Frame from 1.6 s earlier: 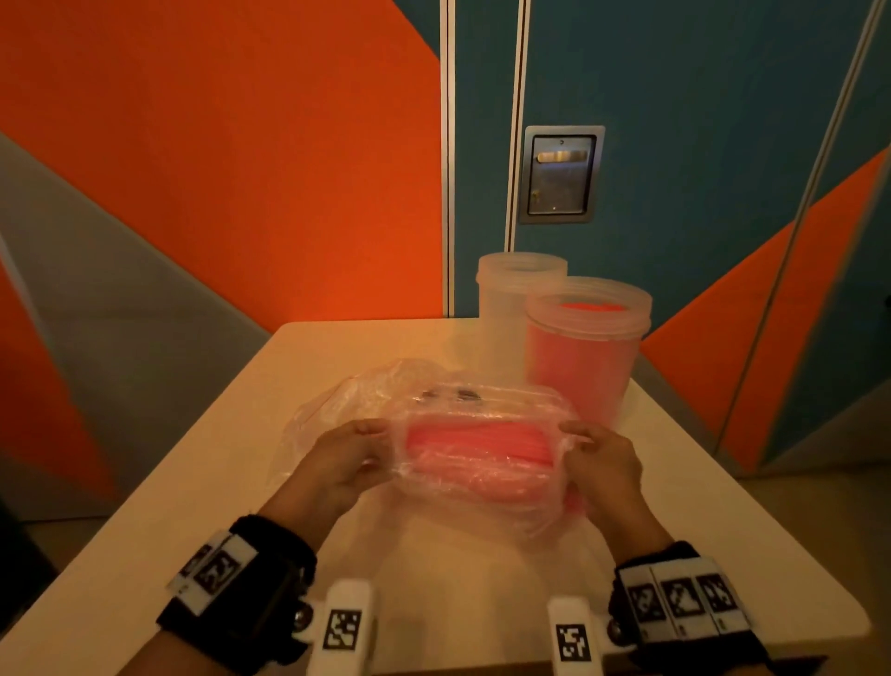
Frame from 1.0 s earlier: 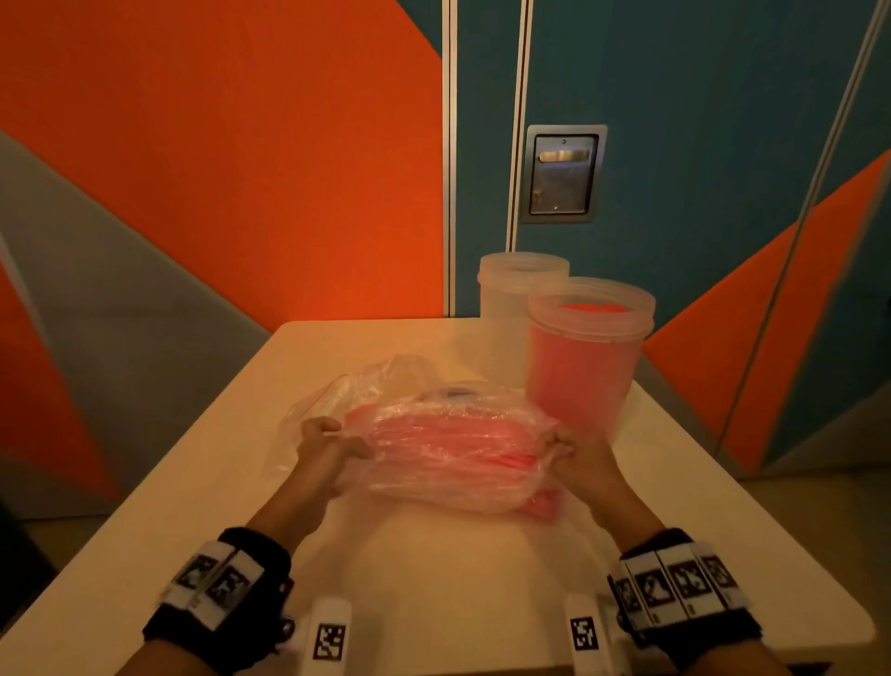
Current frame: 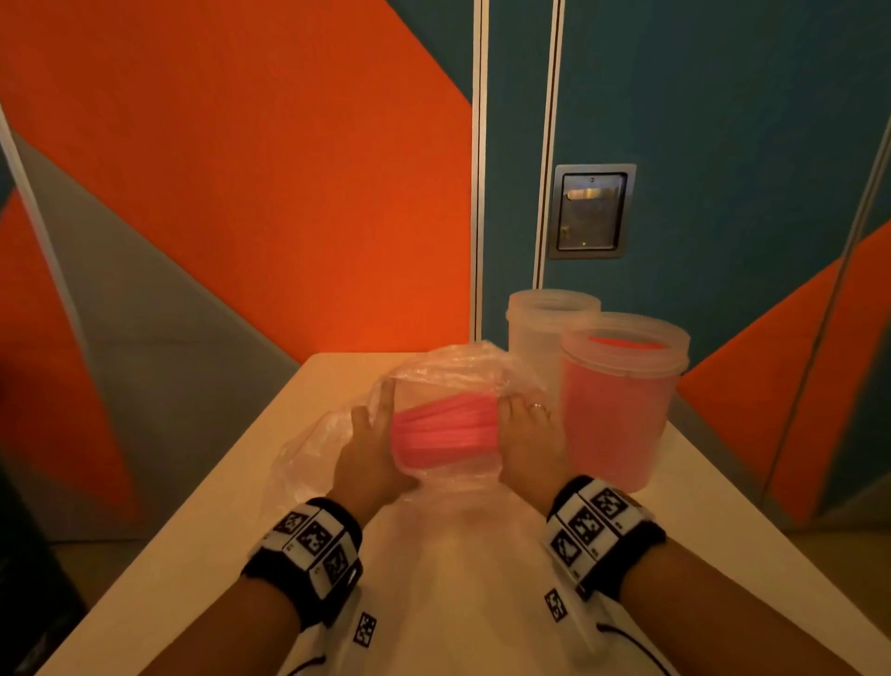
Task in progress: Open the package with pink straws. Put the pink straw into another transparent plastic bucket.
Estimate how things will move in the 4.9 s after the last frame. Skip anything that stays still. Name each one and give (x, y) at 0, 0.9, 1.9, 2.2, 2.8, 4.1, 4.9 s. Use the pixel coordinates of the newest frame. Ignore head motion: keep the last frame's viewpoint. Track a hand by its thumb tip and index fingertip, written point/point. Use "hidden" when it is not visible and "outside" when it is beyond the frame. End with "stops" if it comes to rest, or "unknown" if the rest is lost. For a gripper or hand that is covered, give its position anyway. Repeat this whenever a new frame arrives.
clear plastic bag of pink straws: (439, 429) (424, 456) (359, 465) (354, 465) (353, 476) (339, 489) (332, 483)
clear plastic bucket: (543, 346) (543, 346) (514, 341) (501, 335) (534, 429) (562, 424) (562, 424)
plastic bucket full of pink straws: (620, 401) (615, 401) (641, 393) stops
bunch of pink straws: hidden hidden hidden hidden hidden (345, 528) (459, 427)
left hand: (421, 484)/(387, 375) (459, 483)/(477, 472) (362, 529)/(371, 464) (354, 522)/(371, 465) (374, 524)/(373, 489) (292, 561)/(310, 510) (368, 496)/(381, 488)
right hand: (499, 459)/(505, 393) (602, 373)/(600, 339) (507, 332)/(513, 326) (503, 331)/(509, 324) (545, 413)/(552, 366) (357, 533)/(356, 533) (431, 430)/(423, 416)

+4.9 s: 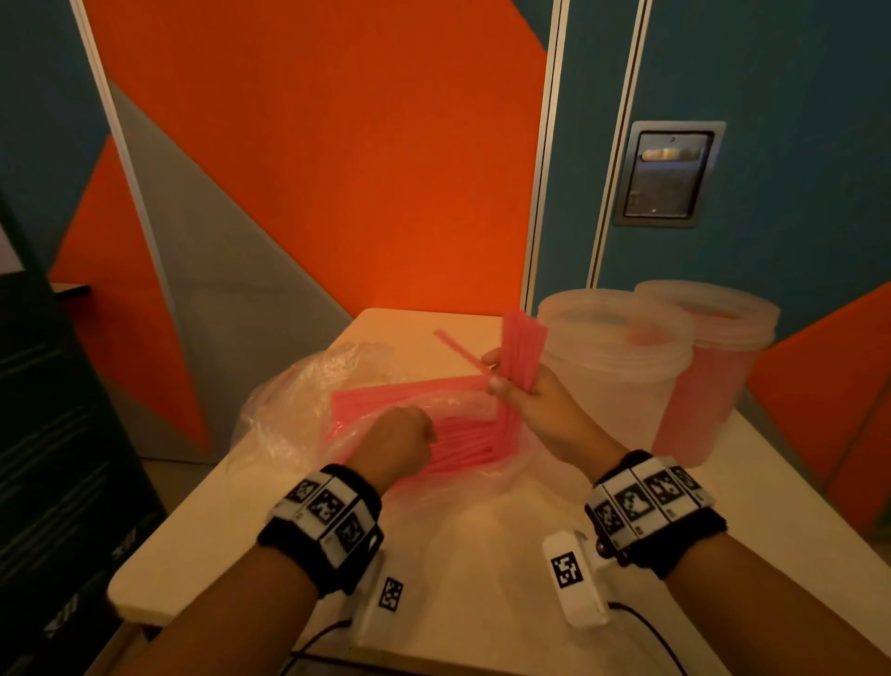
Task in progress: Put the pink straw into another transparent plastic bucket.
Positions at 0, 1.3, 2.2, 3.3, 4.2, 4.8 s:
clear plastic bag of pink straws: (390, 418) (398, 420) (424, 409) (420, 420) stops
bunch of pink straws: (515, 376) (557, 374) (569, 336) (600, 342) (575, 441) (568, 460)
left hand: (420, 436)/(431, 431) (430, 443)/(435, 422) (447, 376)/(447, 385) (604, 400)/(580, 382) (613, 342)/(598, 307) (616, 323)/(650, 295)
right hand: (488, 377)/(481, 362) (537, 356)/(539, 353) (547, 314)/(550, 308) (552, 333)/(568, 334) (537, 408)/(541, 385) unknown

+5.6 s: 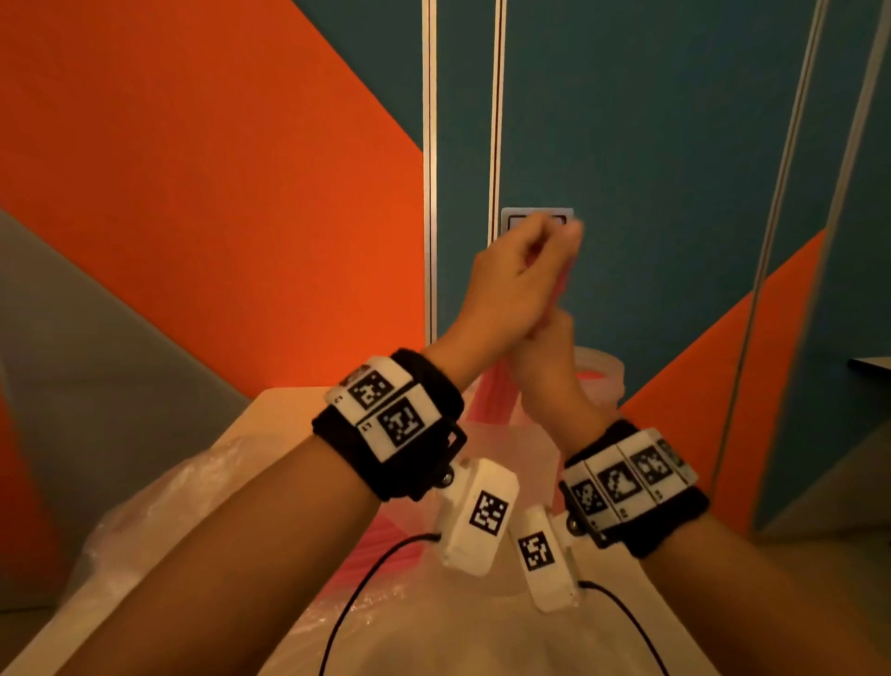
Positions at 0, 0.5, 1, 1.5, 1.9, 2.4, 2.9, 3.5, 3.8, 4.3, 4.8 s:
clear plastic bag of pink straws: (348, 565) (348, 565) (348, 565) (348, 565) (266, 554) (267, 548) (274, 549) (259, 545) (267, 556) (264, 555) (251, 548)
bunch of pink straws: (515, 348) (491, 459) (475, 445) stops
bunch of pink straws: hidden hidden hidden hidden hidden hidden (294, 575) (360, 460) (384, 483) (391, 504) (400, 491)
left hand: (579, 221)/(568, 259) (495, 356)/(517, 353) (470, 335)/(477, 329) (381, 492)/(389, 510) (297, 610)/(299, 624) (262, 624)/(254, 526) (220, 568)/(258, 545) (276, 572)/(301, 554) (357, 594)/(368, 533) (364, 568)/(363, 566) (326, 543)/(335, 538)
right hand: (496, 315)/(497, 315) (466, 400)/(472, 366) (462, 453)/(471, 364) (451, 464)/(490, 345) (314, 612)/(310, 621) (320, 593)/(307, 554) (323, 582)/(311, 590) (332, 484)/(329, 474) (353, 486)/(359, 473) (386, 525)/(385, 502) (403, 512)/(401, 492)

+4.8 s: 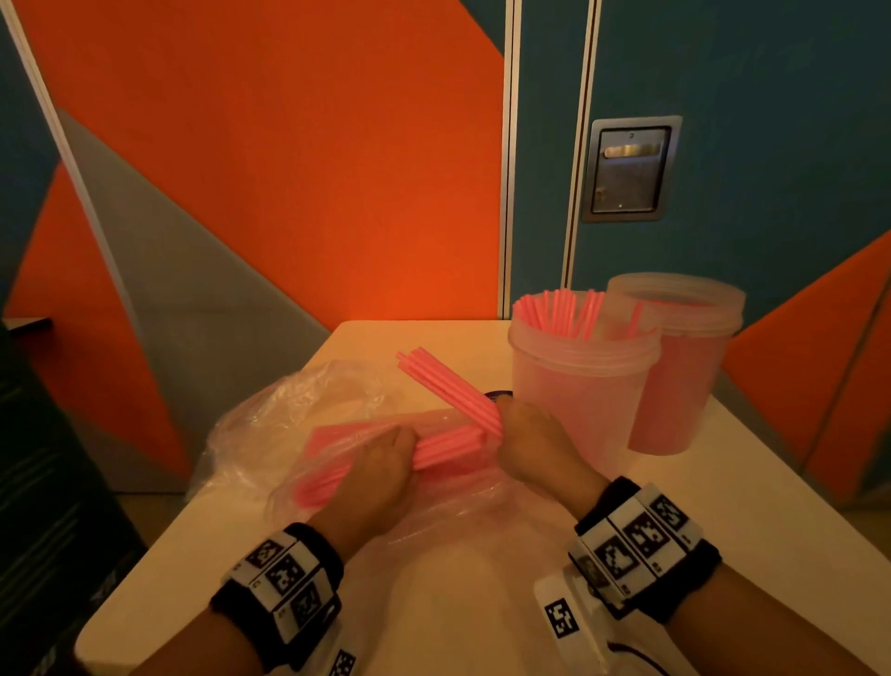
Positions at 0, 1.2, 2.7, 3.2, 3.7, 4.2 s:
clear plastic bag of pink straws: (355, 453) (394, 484) stops
bunch of pink straws: (487, 415) (536, 427) (594, 475) (572, 163) (617, 279) (570, 354)
left hand: (418, 456)/(425, 453) (574, 410)/(550, 387) (627, 460)/(620, 448) (620, 197)/(639, 164) (647, 279)/(638, 259) (515, 332)/(501, 248)
right hand: (491, 435)/(488, 416) (509, 472)/(512, 400) (533, 358)/(536, 337) outside/(840, 100) (652, 220)/(674, 181) (571, 289)/(565, 298)

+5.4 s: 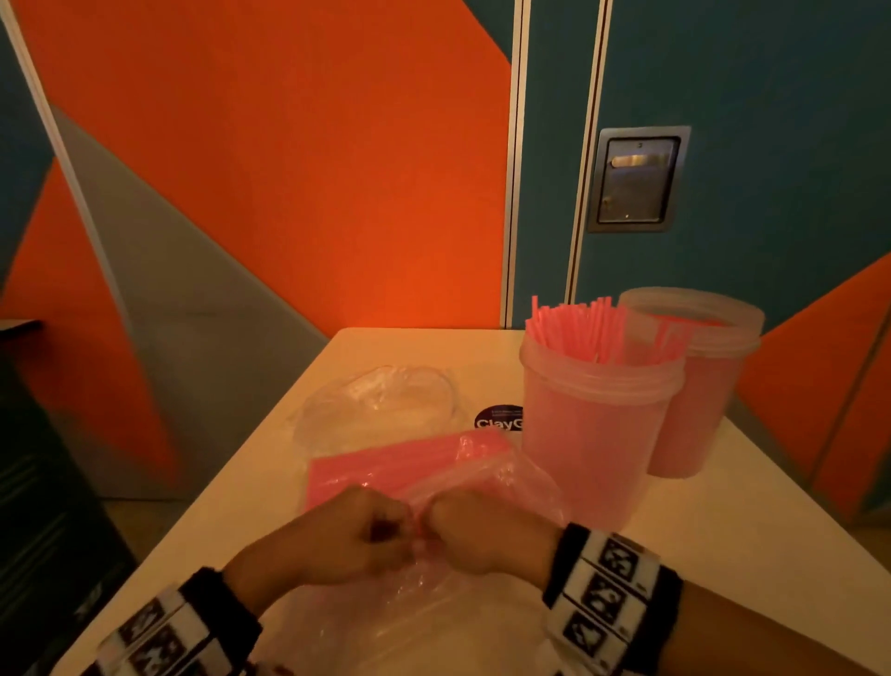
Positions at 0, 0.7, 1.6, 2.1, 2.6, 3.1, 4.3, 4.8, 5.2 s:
clear plastic bag of pink straws: (404, 474) (397, 495) (396, 501) (393, 530) (380, 506) (386, 502) (400, 493) (439, 542) (439, 542)
bunch of pink straws: hidden hidden (378, 522) (401, 478) (483, 439) (499, 431) (587, 353) (573, 318) (563, 430)
left hand: (421, 553)/(419, 569) (343, 586)/(369, 520) (347, 558)/(366, 490) (337, 453)/(358, 483) (446, 543)/(453, 493) (445, 542)/(435, 530) (394, 483)/(395, 482) (440, 352)/(439, 363) (531, 392)/(549, 398)
right hand: (430, 536)/(426, 546) (403, 548)/(390, 522) (397, 547)/(378, 516) (406, 515)/(391, 503) (449, 448)/(453, 439) (466, 444)/(471, 437) (543, 350)/(543, 355) (504, 320)/(515, 317) (537, 383)/(527, 379)

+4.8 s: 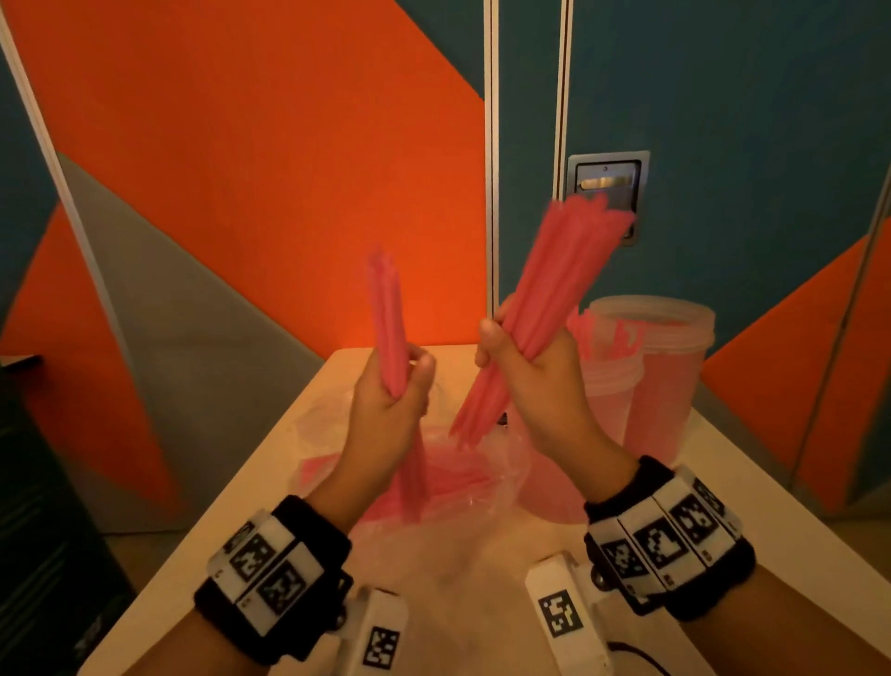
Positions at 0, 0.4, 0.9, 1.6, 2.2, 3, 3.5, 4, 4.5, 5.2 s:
bunch of pink straws: (536, 318) (536, 416) (561, 439) (544, 427) (529, 446) (534, 471) (518, 228) (560, 314) (568, 377) (568, 377)
left hand: (428, 353)/(427, 363) (509, 386)/(526, 391) (508, 384)/(580, 381) (623, 420)/(579, 379) (562, 408)/(525, 362) (578, 439)/(544, 404) (539, 186)/(489, 147) (586, 301)/(549, 264) (554, 240)/(495, 221) (545, 248)/(506, 224)
right hand: (480, 322)/(490, 320) (510, 374)/(505, 375) (510, 408)/(517, 398) (525, 423)/(535, 375) (513, 502)/(502, 427) (497, 377)/(503, 378) (703, 190)/(687, 200) (670, 292)/(665, 301) (667, 269)/(681, 261) (586, 273)/(574, 277)

